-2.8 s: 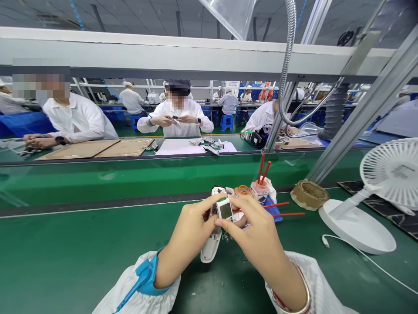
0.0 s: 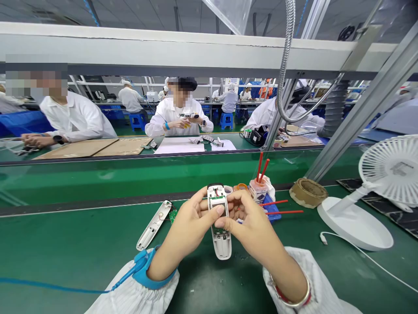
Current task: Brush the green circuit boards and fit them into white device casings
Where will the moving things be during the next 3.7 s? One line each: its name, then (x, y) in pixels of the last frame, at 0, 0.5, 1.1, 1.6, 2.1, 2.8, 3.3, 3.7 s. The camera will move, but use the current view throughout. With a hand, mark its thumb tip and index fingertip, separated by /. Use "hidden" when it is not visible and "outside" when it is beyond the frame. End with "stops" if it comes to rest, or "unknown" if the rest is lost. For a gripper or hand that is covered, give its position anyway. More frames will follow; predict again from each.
white device casing: (220, 223) (215, 219) (214, 220) (178, 173) (187, 171) (169, 165) stops
green circuit board with display: (219, 215) (213, 210) (213, 210) (178, 171) (188, 169) (171, 164) stops
white device casing: (154, 224) (154, 224) (154, 224) (154, 224) (154, 224) (176, 204) (191, 175) (192, 174)
green circuit board with display: (173, 215) (173, 215) (173, 215) (173, 215) (173, 215) (195, 194) (202, 168) (203, 168)
left hand: (226, 206)/(226, 190) (216, 196)/(214, 187) (216, 197)/(210, 193) (185, 160)/(185, 161) (190, 164)/(187, 163) (185, 191)/(186, 187) (196, 168)/(193, 168) (196, 168)/(195, 169)
right hand: (214, 219)/(224, 205) (210, 209)/(205, 207) (210, 208)/(205, 203) (250, 218)/(241, 212) (247, 221)/(240, 225) (225, 234)/(224, 240) (241, 190)/(236, 193) (253, 177)/(248, 189)

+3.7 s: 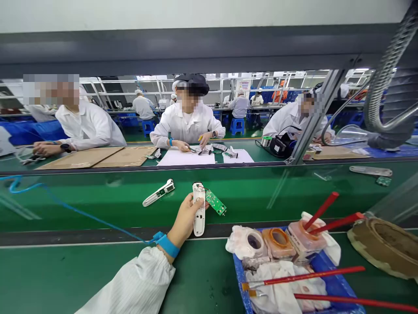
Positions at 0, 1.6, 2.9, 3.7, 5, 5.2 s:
white device casing: (199, 209) outside hidden outside outside hidden
green circuit board with display: (216, 202) outside hidden outside outside hidden
red-handled brush: (304, 277) (304, 277) (304, 277) (338, 276) hidden hidden
left hand: (206, 197)/(203, 195) (248, 292)/(250, 254) outside outside/(234, 289) outside/(243, 268) outside/(247, 283)
right hand: (304, 226)/(293, 244) outside outside (323, 270)/(316, 285) unknown

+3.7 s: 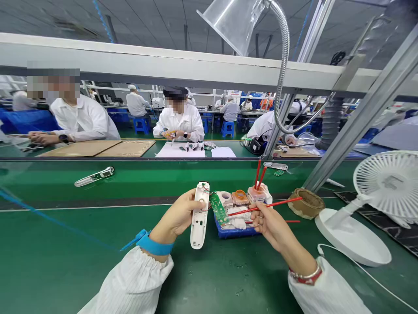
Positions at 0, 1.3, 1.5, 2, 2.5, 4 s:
white device casing: (200, 215) (200, 223) (199, 225) (189, 219) (185, 214) (190, 227)
green circuit board with display: (219, 208) (224, 218) (225, 221) (213, 213) (208, 202) (218, 220)
red-handled brush: (265, 206) (302, 214) (305, 216) (310, 189) (277, 188) (318, 198)
left hand: (209, 204)/(208, 197) (214, 202)/(214, 192) (215, 202)/(214, 193) (205, 195)/(203, 191) (190, 181)/(196, 186) (197, 185)/(203, 191)
right hand: (253, 198)/(251, 207) (262, 202)/(256, 215) (269, 202)/(261, 211) (270, 182)/(261, 193) (247, 183)/(245, 194) (299, 185)/(289, 195)

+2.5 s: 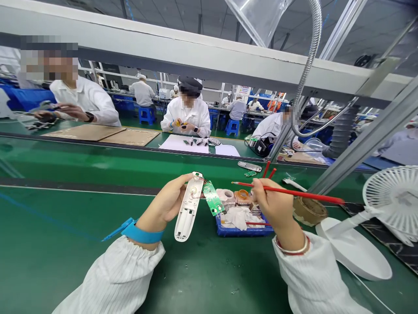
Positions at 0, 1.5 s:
white device casing: (189, 208) (196, 222)
green circuit board with display: (213, 198) (224, 218)
red-handled brush: (287, 192) (333, 207)
left hand: (197, 175)/(202, 181) (206, 180)/(211, 187)
right hand: (257, 183)/(253, 194) (315, 191)/(302, 200)

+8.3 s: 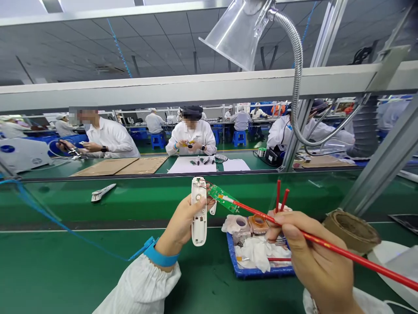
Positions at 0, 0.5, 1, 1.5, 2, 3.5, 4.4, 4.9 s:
white device casing: (199, 211) (204, 222) (199, 224) (173, 234) (191, 262) (209, 237) (207, 237) (205, 269)
green circuit board with display: (224, 200) (235, 217) (230, 221) (203, 220) (226, 260) (223, 290) (231, 282) (235, 273)
red-handled brush: (320, 242) (309, 246) (285, 241) (273, 239) (278, 243) (279, 261) stops
left hand: (208, 196)/(210, 188) (216, 206)/(222, 201) (210, 208)/(218, 200) (183, 206)/(187, 198) (200, 234)/(194, 204) (201, 244)/(225, 232) (208, 239)/(223, 231) (221, 252)/(227, 226)
right hand: (284, 229)/(277, 222) (285, 235)/(277, 234) unknown

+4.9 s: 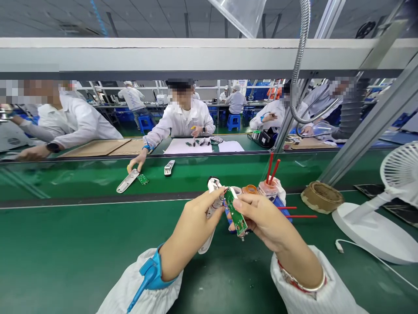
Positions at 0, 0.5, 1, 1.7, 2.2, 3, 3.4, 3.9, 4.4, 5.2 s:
white device casing: (210, 216) (211, 214) (212, 214) (207, 219) (202, 234) (221, 221) (221, 216) (223, 220) (223, 221) (214, 213)
green circuit board with display: (236, 213) (221, 212) (221, 214) (221, 213) (220, 215) (226, 208) (226, 207) (226, 209) (224, 207) (212, 204)
left hand: (221, 207)/(227, 188) (216, 200)/(224, 192) (213, 204)/(222, 208) (214, 203)/(220, 196) (216, 210)/(224, 204) (217, 200)/(208, 176) (219, 196)/(212, 177) (218, 196)/(215, 180) (217, 195)/(216, 181) (213, 190)/(211, 185)
right hand: (232, 201)/(232, 212) (212, 218)/(221, 199) (211, 216)/(223, 209) (215, 218)/(220, 207) (217, 217)/(219, 208) (222, 209)/(225, 200) (223, 206)/(227, 204) (220, 208)/(229, 211) (216, 211)/(231, 209) (208, 211)/(215, 209)

